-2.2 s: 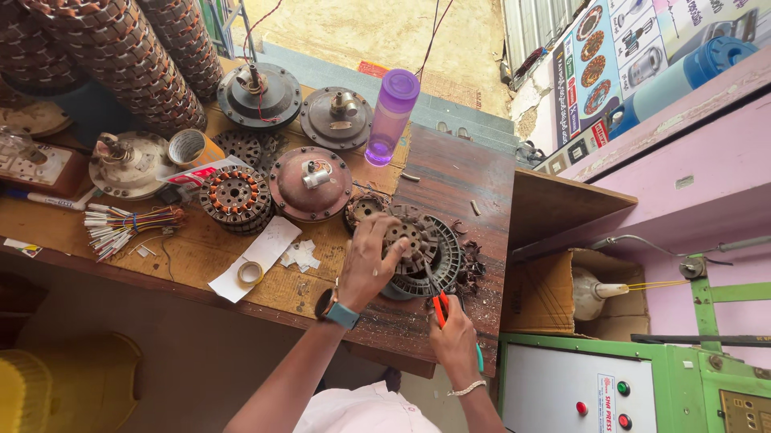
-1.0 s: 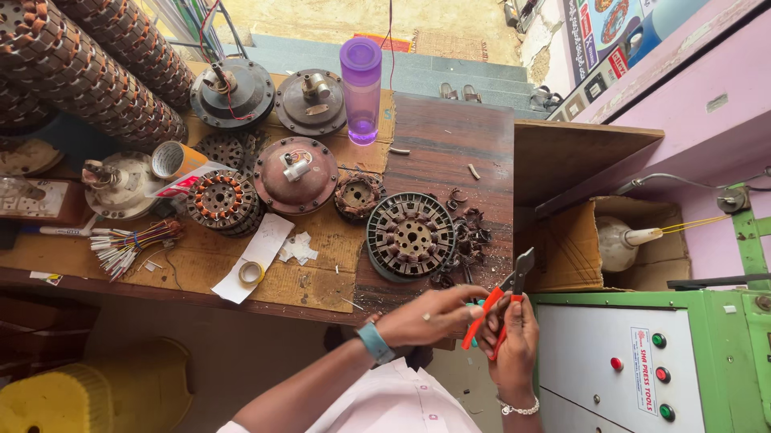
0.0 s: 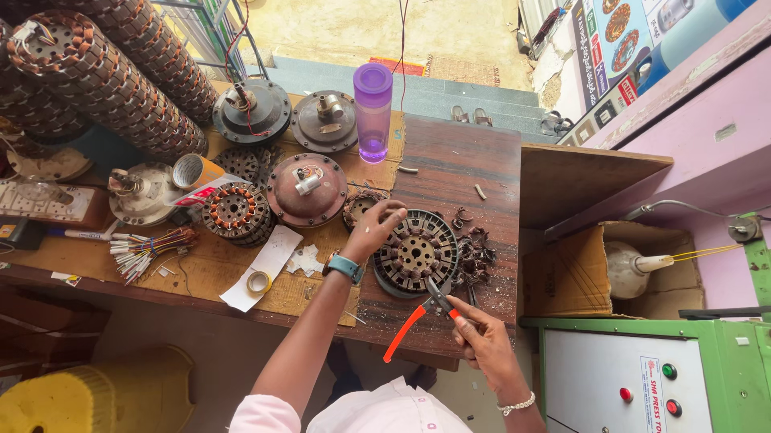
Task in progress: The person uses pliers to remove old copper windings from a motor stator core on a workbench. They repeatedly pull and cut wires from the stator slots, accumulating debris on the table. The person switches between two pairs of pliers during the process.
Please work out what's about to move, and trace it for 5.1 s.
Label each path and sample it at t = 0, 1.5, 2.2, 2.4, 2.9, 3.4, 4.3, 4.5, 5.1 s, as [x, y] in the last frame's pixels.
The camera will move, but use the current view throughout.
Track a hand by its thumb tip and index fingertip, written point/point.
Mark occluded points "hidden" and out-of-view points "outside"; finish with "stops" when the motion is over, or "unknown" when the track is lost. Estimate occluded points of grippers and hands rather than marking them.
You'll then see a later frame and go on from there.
orange-handled cutting pliers: [436, 308] [423, 306] [420, 309] [429, 306] [464, 312] [483, 286] [427, 300] [424, 295] [416, 298]
left hand: [403, 210]/[404, 205] [419, 404]/[421, 376] [351, 256]/[375, 263] [394, 210]/[391, 206] [411, 218]/[412, 208] [465, 307]/[470, 309] [415, 208]/[408, 201] [421, 218]/[424, 208] [426, 223]/[424, 199]
right hand: [458, 317]/[450, 296] [430, 316]/[403, 323] [410, 326]/[409, 336] [420, 323]/[417, 334] [468, 318]/[450, 318] [492, 298]/[474, 304] [455, 314]/[445, 296] [450, 304]/[439, 287] [441, 307]/[436, 292]

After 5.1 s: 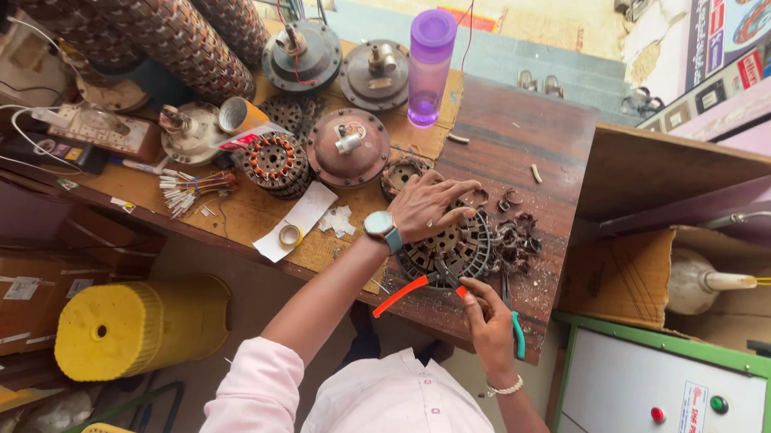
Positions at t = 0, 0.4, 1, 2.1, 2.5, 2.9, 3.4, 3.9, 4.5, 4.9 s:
orange-handled cutting pliers: [441, 284] [441, 274] [445, 291] [515, 313] [499, 298] [497, 290] [456, 288] [465, 288] [453, 282] [457, 280]
round stator core with old windings: [440, 236] [439, 227] [439, 227] [446, 232] [459, 234] [452, 228] [454, 234] [460, 239] [451, 235] [449, 231]
left hand: [466, 210]/[469, 183] [401, 328]/[396, 320] [431, 364]/[455, 348] [437, 268]/[481, 203] [470, 247]/[472, 230] [477, 293]/[480, 277] [471, 205]/[471, 191] [466, 214]/[483, 200] [461, 209]/[466, 185] [414, 331]/[415, 327]
right hand: [466, 298]/[463, 281] [465, 303]/[463, 281] [452, 297]/[422, 309] [498, 322]/[512, 289] [515, 312]/[508, 290] [511, 311]/[512, 283] [477, 310]/[469, 290] [490, 300]/[510, 272] [488, 290]/[482, 290] [489, 307]/[485, 291]

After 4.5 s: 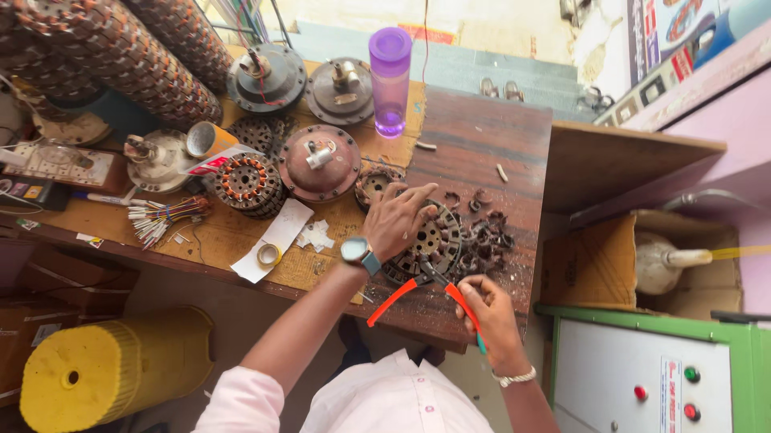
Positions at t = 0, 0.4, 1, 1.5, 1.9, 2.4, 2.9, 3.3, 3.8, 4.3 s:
orange-handled cutting pliers: [430, 283] [433, 279] [428, 292] [430, 293] [447, 293] [481, 295] [505, 281] [512, 285] [438, 297] [435, 288]
left hand: [429, 211]/[431, 187] [396, 335]/[397, 331] [404, 364]/[414, 355] [369, 299]/[373, 287] [394, 267]/[397, 250] [427, 277]/[444, 215] [476, 312]/[482, 282] [464, 318]/[472, 294] [419, 194]/[417, 186] [431, 196]/[442, 199]
right hand: [464, 286]/[459, 287] [466, 303]/[462, 287] [438, 303]/[407, 311] [420, 310]/[414, 314] [440, 310]/[437, 313] [474, 316]/[475, 300] [523, 300]/[516, 270] [523, 309]/[532, 286] [461, 311]/[451, 295] [455, 299]/[469, 272]

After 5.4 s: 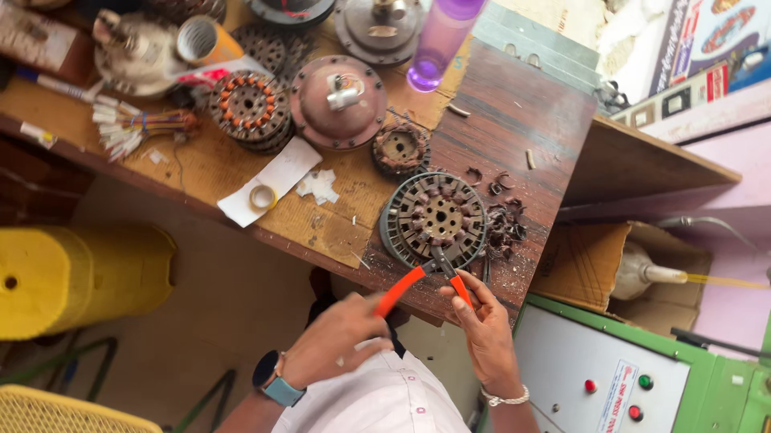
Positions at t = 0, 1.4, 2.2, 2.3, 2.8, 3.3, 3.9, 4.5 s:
orange-handled cutting pliers: [438, 272] [437, 284] [501, 314] [511, 312] [509, 299] [516, 302] [439, 297] [432, 289]
left hand: [391, 342]/[389, 331] [462, 176]/[460, 181] [481, 252]/[477, 246] [480, 296]/[485, 284] [485, 326]/[497, 288] [466, 326]/[495, 284] [444, 181]/[443, 175] [447, 189]/[459, 193]
right hand: [454, 297]/[453, 274] [420, 300]/[408, 300] [484, 311]/[468, 299] [510, 318]/[502, 291] [528, 301]/[519, 293] [528, 329]/[532, 302] [462, 314]/[452, 290] [449, 305]/[456, 283]

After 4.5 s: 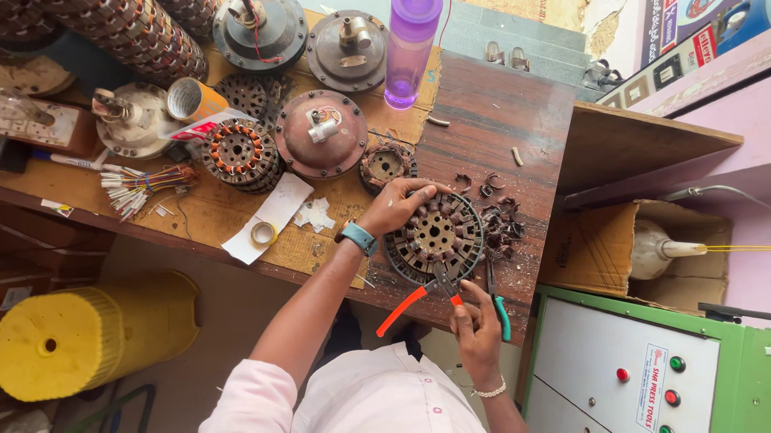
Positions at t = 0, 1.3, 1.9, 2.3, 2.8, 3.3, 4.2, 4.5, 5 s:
orange-handled cutting pliers: [438, 292] [442, 283] [434, 285] [443, 288] [494, 298] [541, 286] [528, 269] [500, 279] [455, 299]
left hand: [433, 192]/[447, 193] [426, 385]/[425, 367] [423, 194]/[419, 189] [445, 195]/[448, 184] [436, 228]/[436, 223] [502, 325]/[518, 282] [470, 295]/[491, 261] [458, 305]/[473, 281] [406, 163]/[404, 155]
right hand: [458, 306]/[462, 283] [457, 299]/[453, 276] [426, 303]/[413, 305] [428, 305]/[433, 304] [492, 302]/[470, 294] [549, 296]/[538, 276] [532, 280]/[551, 253] [514, 284]/[522, 262] [477, 312]/[469, 288]

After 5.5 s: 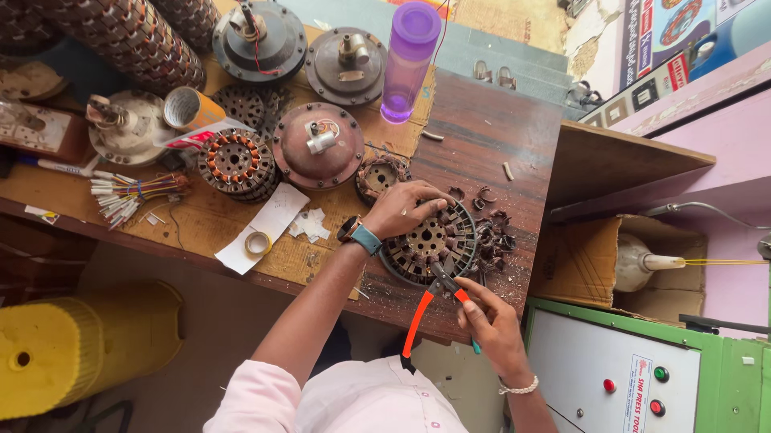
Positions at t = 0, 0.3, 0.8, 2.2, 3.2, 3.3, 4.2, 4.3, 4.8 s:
orange-handled cutting pliers: [442, 291] [438, 297] [437, 288] [432, 289] [462, 300] [475, 296] [519, 297] [507, 291] [449, 273]
left hand: [443, 206]/[447, 202] [453, 209]/[460, 206] [420, 207]/[412, 208] [436, 195]/[435, 175] [445, 196]/[445, 179] [447, 210]/[445, 192] [459, 311]/[483, 281] [461, 294]/[469, 273] [437, 191]/[439, 184]
right hand: [466, 306]/[459, 284] [459, 308]/[456, 281] [468, 306]/[455, 285] [428, 302]/[412, 304] [452, 307]/[453, 293] [470, 302]/[460, 300] [534, 328]/[538, 298] [520, 322]/[522, 293] [475, 297]/[467, 274]

